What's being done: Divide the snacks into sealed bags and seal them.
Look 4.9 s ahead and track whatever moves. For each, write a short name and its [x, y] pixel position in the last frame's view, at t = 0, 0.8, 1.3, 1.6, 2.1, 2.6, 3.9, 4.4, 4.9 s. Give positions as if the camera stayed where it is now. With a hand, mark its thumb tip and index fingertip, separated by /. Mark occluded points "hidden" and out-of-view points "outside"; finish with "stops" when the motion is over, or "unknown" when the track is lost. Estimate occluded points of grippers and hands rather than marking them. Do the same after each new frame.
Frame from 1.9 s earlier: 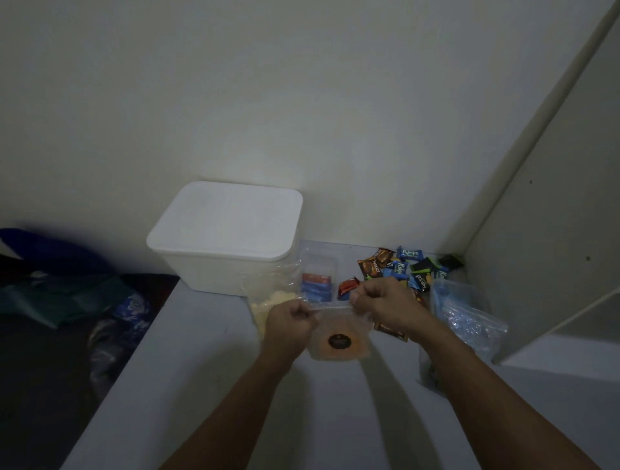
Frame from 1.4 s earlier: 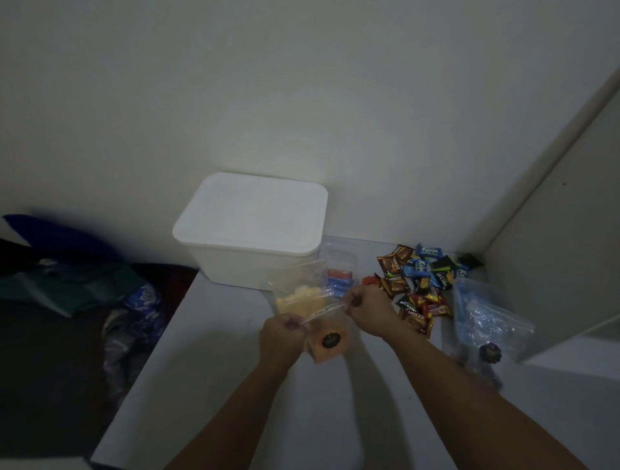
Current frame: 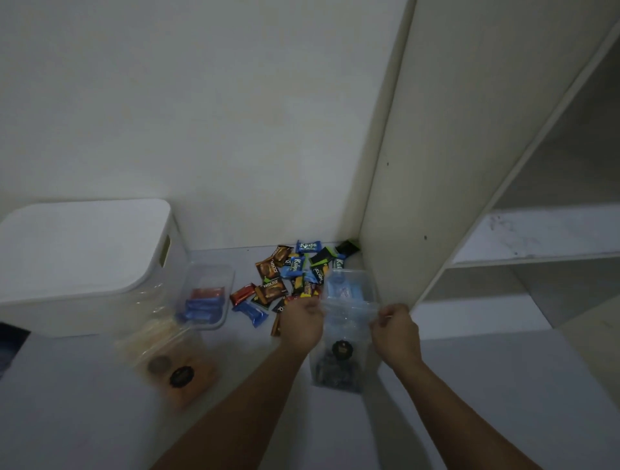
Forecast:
clear zip bag of dark snacks: [342, 349] [255, 334] [235, 316] [239, 308] [232, 288] [222, 264] [210, 261] [219, 257] [213, 253]
left hand: [320, 311]/[324, 306] [230, 298]/[228, 285] [218, 288]/[213, 286] [220, 276]/[216, 272] [213, 251]/[207, 249] [199, 222]/[191, 220] [199, 214]/[193, 214] [208, 213]/[203, 214] [204, 207]/[195, 206]
right hand: [374, 319]/[380, 315] [287, 295]/[283, 300] [266, 281]/[264, 280] [270, 266]/[267, 269] [259, 242]/[259, 244] [247, 211]/[250, 213] [221, 206]/[226, 210] [224, 207]/[227, 210] [220, 203]/[223, 206]

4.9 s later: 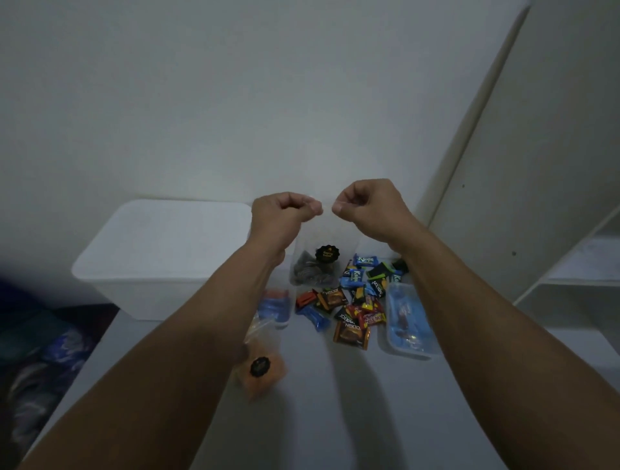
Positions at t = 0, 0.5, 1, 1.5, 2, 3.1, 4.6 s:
clear zip bag of dark snacks: [323, 248] [326, 244] [317, 236] [316, 238] [320, 246] [302, 313] [277, 357]
left hand: [320, 208]/[318, 205] [322, 199]/[321, 198] [315, 194]/[308, 192] [301, 187]/[298, 190] [309, 196]/[316, 207] [276, 291]/[277, 292] [194, 274]/[193, 267]
right hand: [332, 205]/[336, 208] [333, 198]/[336, 205] [340, 200]/[344, 195] [347, 200]/[354, 201] [342, 210]/[347, 211] [320, 284]/[327, 287] [270, 268]/[262, 266]

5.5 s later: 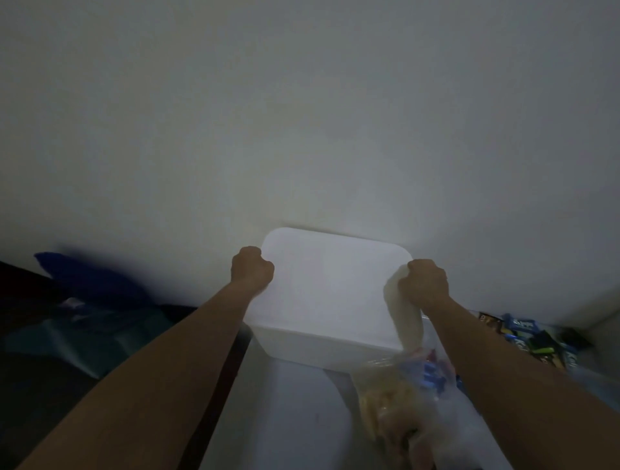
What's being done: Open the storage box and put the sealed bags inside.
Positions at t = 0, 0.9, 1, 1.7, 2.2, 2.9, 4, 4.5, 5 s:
clear zip bag of orange snacks: [418, 448] [418, 448] [418, 448] [418, 448] [418, 448] hidden [438, 395] [359, 274] [351, 295]
clear zip bag of dark snacks: [453, 441] [453, 441] [453, 441] [453, 441] [453, 441] [453, 441] [550, 412] [439, 275] [389, 301]
white storage box lid: [332, 288] [328, 265] [321, 281] outside outside outside stops
left hand: [261, 267]/[267, 264] [257, 246]/[239, 225] [253, 257]/[234, 239] outside outside outside/[315, 432] [464, 374]/[462, 371] [368, 248]/[364, 245] [349, 278]/[357, 278]
right hand: [411, 282]/[409, 279] [416, 263]/[426, 237] [409, 279]/[419, 252] outside outside outside [569, 361]/[568, 360] [453, 230]/[446, 230] [395, 279]/[389, 276]

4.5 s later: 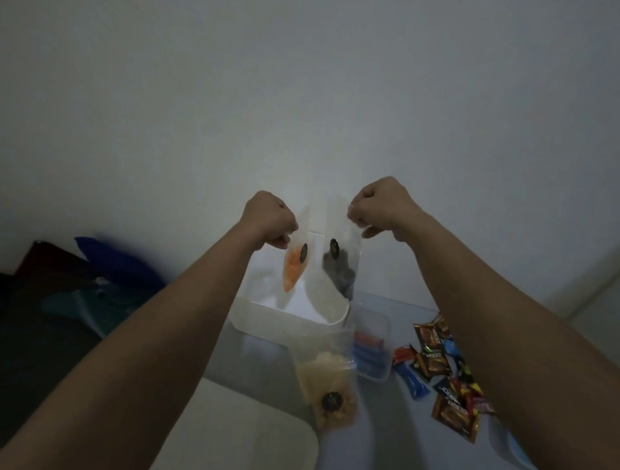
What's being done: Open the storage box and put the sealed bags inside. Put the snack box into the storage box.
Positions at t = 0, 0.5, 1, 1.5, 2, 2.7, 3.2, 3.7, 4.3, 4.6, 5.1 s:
clear zip bag of orange snacks: [296, 255] [308, 281] [321, 289] [321, 290] [321, 290] [321, 290] [321, 290] [321, 290] hidden hidden hidden
clear zip bag of dark snacks: [340, 252] [327, 282] [334, 281] [333, 302] [333, 302] [333, 302] hidden hidden hidden hidden hidden
clear zip bag of yellow snacks: [323, 368] [323, 368] [323, 368] [323, 368] [314, 373] [282, 251] [309, 297] [323, 303] stops
clear zip bag of light brown snacks: [333, 402] [333, 402] [333, 402] [333, 402] [339, 408] [325, 261] [329, 301] [338, 311] hidden hidden hidden
clear container of light blue packets: [515, 450] [515, 450] [515, 450] [515, 450] [515, 450] [515, 450] [515, 450] [515, 450] [515, 450] [515, 450] [550, 424]
left hand: [290, 229]/[290, 228] [302, 264]/[307, 264] [328, 271]/[319, 272] [291, 335]/[275, 330] [307, 344]/[302, 344] [265, 220]/[266, 224] [299, 291]/[296, 293] [315, 300]/[316, 307] [376, 272]/[367, 264] [476, 367]/[475, 367] [509, 434]/[508, 428]
right hand: [355, 217]/[352, 217] [340, 267]/[337, 265] [347, 262]/[349, 259] [344, 348]/[337, 342] [355, 386]/[350, 389] [348, 239]/[341, 230] [329, 299]/[327, 299] [341, 293]/[340, 293] [460, 340]/[455, 343] [547, 397]/[548, 408] [576, 468]/[570, 456]

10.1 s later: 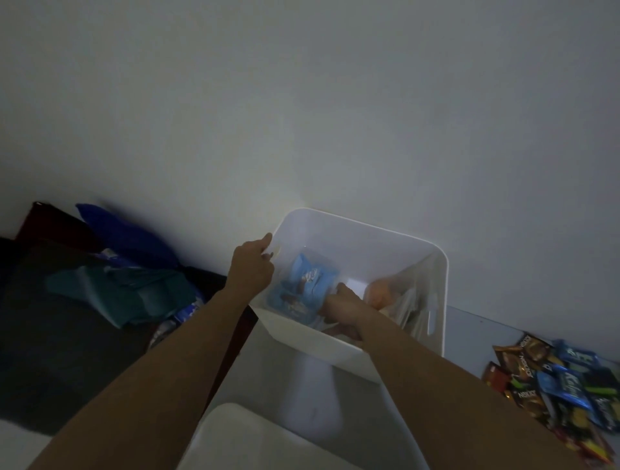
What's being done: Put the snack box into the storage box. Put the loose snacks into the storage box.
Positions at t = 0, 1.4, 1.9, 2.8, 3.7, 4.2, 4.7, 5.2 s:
clear container of red and blue bars: [306, 312] hidden [325, 299] stops
handful of snack packets with a blue wrapper: [511, 390] [511, 390] [511, 390] [500, 416] [528, 385] [382, 278] [359, 297] hidden
handful of snack packets with a brown wrapper: [581, 441] [581, 441] [581, 441] [583, 464] outside [461, 272] [385, 272] hidden
left hand: [262, 257]/[266, 236] [333, 251]/[329, 229] [537, 367]/[538, 339] [536, 452]/[525, 410] [566, 414]/[562, 397] [410, 299]/[403, 283] [381, 311]/[361, 285] [430, 285]/[418, 263]
right hand: [318, 310]/[325, 294] [410, 293]/[403, 279] outside/[606, 419] outside/[573, 451] outside [464, 287]/[459, 272] [383, 278]/[387, 257] [482, 281]/[482, 269]

